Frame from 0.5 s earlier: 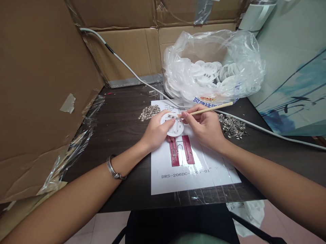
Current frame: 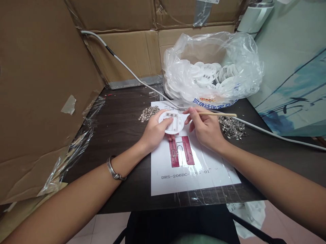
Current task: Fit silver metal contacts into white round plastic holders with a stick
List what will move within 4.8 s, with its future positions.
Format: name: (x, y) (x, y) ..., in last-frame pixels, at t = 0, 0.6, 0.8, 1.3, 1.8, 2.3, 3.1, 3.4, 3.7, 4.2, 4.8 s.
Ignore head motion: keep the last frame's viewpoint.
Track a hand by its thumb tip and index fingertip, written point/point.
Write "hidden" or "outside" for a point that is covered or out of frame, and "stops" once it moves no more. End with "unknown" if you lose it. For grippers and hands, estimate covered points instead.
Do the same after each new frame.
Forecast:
wooden stick: (210, 114) (194, 125) (195, 125) (197, 125) (196, 125) (193, 127) (193, 127) (192, 127) (193, 128) (193, 128) (207, 127)
white round plastic holder: (171, 122) (172, 120) (174, 118) (174, 116) (175, 117) (173, 121) (173, 121) (172, 121) (173, 121) (173, 121) (177, 114)
left hand: (176, 119)/(176, 117) (172, 113)/(174, 116) (166, 104)/(174, 123) (163, 102)/(181, 120) (164, 104)/(177, 121) (170, 113)/(174, 113) (169, 112)/(175, 112) (168, 113)/(175, 112) (169, 113)/(175, 112) (169, 113)/(175, 112) (176, 115)/(177, 109)
right hand: (189, 108)/(183, 117) (172, 132)/(174, 111) (175, 126)/(175, 113) (175, 124)/(175, 115) (174, 127)/(176, 115) (172, 136)/(173, 110) (172, 136)/(173, 110) (172, 136)/(173, 110) (172, 136)/(173, 110) (172, 136)/(173, 110) (185, 118)/(186, 114)

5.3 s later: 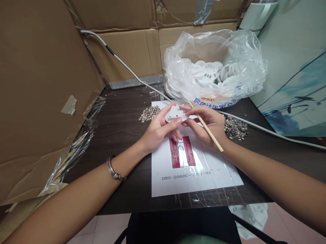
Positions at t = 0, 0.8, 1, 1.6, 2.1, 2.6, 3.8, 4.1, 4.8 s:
wooden stick: (206, 126) (186, 112) (187, 111) (190, 111) (192, 109) (192, 118) (192, 118) (191, 118) (189, 116)
white round plastic holder: (177, 114) (170, 111) (171, 111) (170, 112) (170, 110) (173, 111) stops
left hand: (184, 119)/(177, 104) (182, 118)/(168, 102) (183, 119)/(170, 102) (186, 118)/(169, 103) (187, 118)/(169, 100) (188, 124)/(174, 100) (189, 125)/(178, 101) (188, 125)/(180, 102) (189, 124)/(177, 101)
right hand: (187, 121)/(185, 116) (188, 112)/(197, 108) (189, 110)/(197, 106) (191, 109)/(199, 106) (191, 110)/(199, 106) (186, 123)/(194, 118) (185, 121)/(193, 118) (184, 121)/(194, 118) (183, 119)/(192, 116)

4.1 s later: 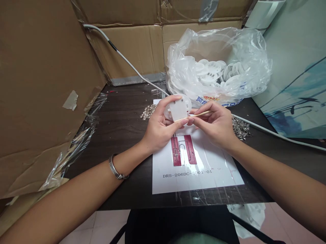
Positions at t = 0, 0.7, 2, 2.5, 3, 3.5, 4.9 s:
wooden stick: (194, 116) (192, 114) (194, 116) (193, 112) (190, 113) (187, 117) (218, 122)
white round plastic holder: (178, 108) (176, 108) (176, 112) (176, 118) (177, 122) (175, 124) (184, 114)
left hand: (191, 123)/(183, 100) (192, 122)/(180, 99) (188, 119)/(179, 103) (187, 119)/(180, 109) (187, 120)/(182, 113) (173, 113)/(177, 114) (189, 127)/(181, 104)
right hand: (187, 119)/(197, 116) (186, 117)/(195, 114) (184, 121)/(194, 118) (189, 111)/(196, 114) (184, 112)/(194, 114) (178, 116)/(187, 117) (190, 111)/(183, 102)

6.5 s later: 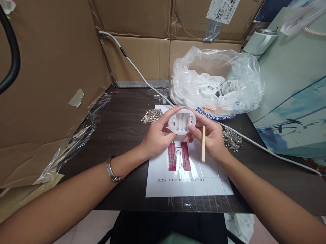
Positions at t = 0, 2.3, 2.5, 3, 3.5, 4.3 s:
wooden stick: (204, 141) (248, 100) (211, 84) (225, 78) (195, 129) (175, 108)
white round plastic holder: hidden hidden (213, 87) (222, 78) (166, 113) (146, 102)
left hand: (181, 131)/(183, 108) (163, 119)/(162, 119) (162, 118)/(163, 119) (161, 110)/(165, 110) (153, 103)/(162, 106) (144, 101)/(144, 98)
right hand: (187, 127)/(182, 111) (229, 100)/(224, 96) (211, 93)/(208, 85) (217, 82)/(217, 79) (172, 122)/(169, 121) (165, 118)/(164, 119)

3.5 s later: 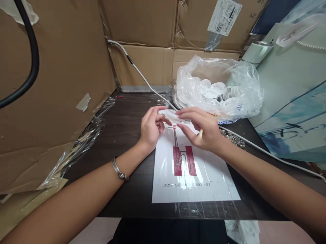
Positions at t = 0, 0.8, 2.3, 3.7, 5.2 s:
wooden stick: (201, 132) (178, 112) (174, 114) (202, 112) (199, 113)
white round plastic holder: (172, 117) (152, 107) (154, 108) (168, 110) (176, 115)
small silver metal contact: hidden hidden (167, 123) (181, 113) (181, 115)
left hand: (159, 107)/(167, 111) (150, 106)/(149, 103) (151, 105)/(151, 104) (161, 105)/(171, 107) (180, 123)/(178, 107)
right hand: (178, 126)/(175, 125) (169, 122)/(168, 123) (169, 122)/(168, 124) (182, 111)/(181, 114) (181, 111)/(182, 118)

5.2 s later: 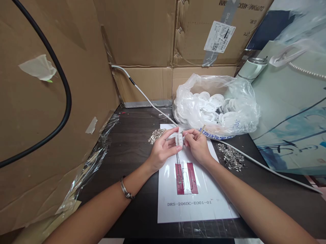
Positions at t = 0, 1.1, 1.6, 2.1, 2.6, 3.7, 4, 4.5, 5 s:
wooden stick: (200, 133) (196, 131) (198, 130) (200, 129) (196, 130) (197, 130) (198, 130) (202, 129) (193, 134)
left hand: (182, 148)/(180, 129) (181, 148)/(180, 130) (176, 146)/(182, 133) (183, 135)/(184, 131) (180, 133)/(180, 133) (185, 138)/(181, 135) (188, 137)/(183, 135) (184, 134)/(180, 133) (185, 134)/(180, 132)
right hand: (183, 132)/(184, 136) (181, 133)/(185, 136) (183, 136)/(187, 138) (183, 135)/(186, 136) (180, 134)/(184, 136) (182, 135)/(184, 134) (181, 136)/(184, 134) (193, 128)/(187, 133) (196, 125)/(193, 135)

